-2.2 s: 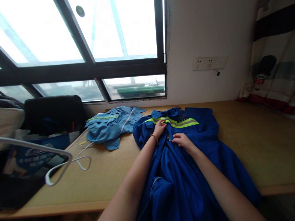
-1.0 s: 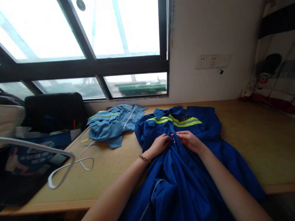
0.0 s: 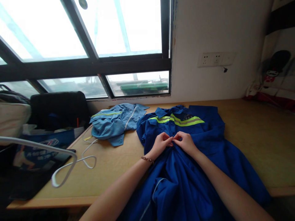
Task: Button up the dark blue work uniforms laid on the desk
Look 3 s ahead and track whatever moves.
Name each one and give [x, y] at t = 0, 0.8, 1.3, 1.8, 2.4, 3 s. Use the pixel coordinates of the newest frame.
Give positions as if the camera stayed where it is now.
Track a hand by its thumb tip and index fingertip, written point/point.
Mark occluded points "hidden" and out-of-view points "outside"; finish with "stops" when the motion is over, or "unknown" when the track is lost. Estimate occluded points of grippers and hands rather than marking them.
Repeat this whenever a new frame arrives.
dark blue work shirt with reflective stripes: [182, 158] [181, 158] [181, 158] [181, 157] [181, 158] [179, 150]
left hand: [174, 138]/[170, 139] [171, 138]/[168, 137] [172, 139]/[168, 138] [173, 139]/[168, 136] [172, 137]/[169, 133] [170, 132]/[170, 125]
right hand: [174, 140]/[175, 141] [173, 140]/[173, 140] [171, 140]/[174, 140] [173, 137]/[177, 143] [172, 141]/[174, 142] [177, 138]/[176, 134]

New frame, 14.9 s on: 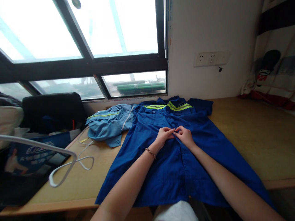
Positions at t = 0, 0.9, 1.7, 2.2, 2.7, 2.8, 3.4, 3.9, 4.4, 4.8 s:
dark blue work shirt with reflective stripes: [177, 143] [177, 143] [177, 144] [177, 144] [177, 144] [177, 144] [176, 139] [176, 134] [176, 136] [176, 137]
left hand: [175, 130]/[173, 131] [172, 134]/[168, 128] [172, 137]/[171, 130] [173, 136]/[171, 130] [174, 136]/[171, 131] [175, 136]/[171, 131] [175, 129]/[170, 127] [172, 124]/[170, 122] [171, 141]/[174, 137] [175, 146]/[174, 144]
right hand: [175, 132]/[176, 132] [177, 131]/[173, 129] [174, 132]/[175, 135] [176, 132]/[175, 132] [175, 131]/[177, 133] [175, 131]/[178, 133] [179, 130]/[179, 130] [173, 142]/[178, 143] [180, 146]/[181, 145] [187, 138]/[182, 136]

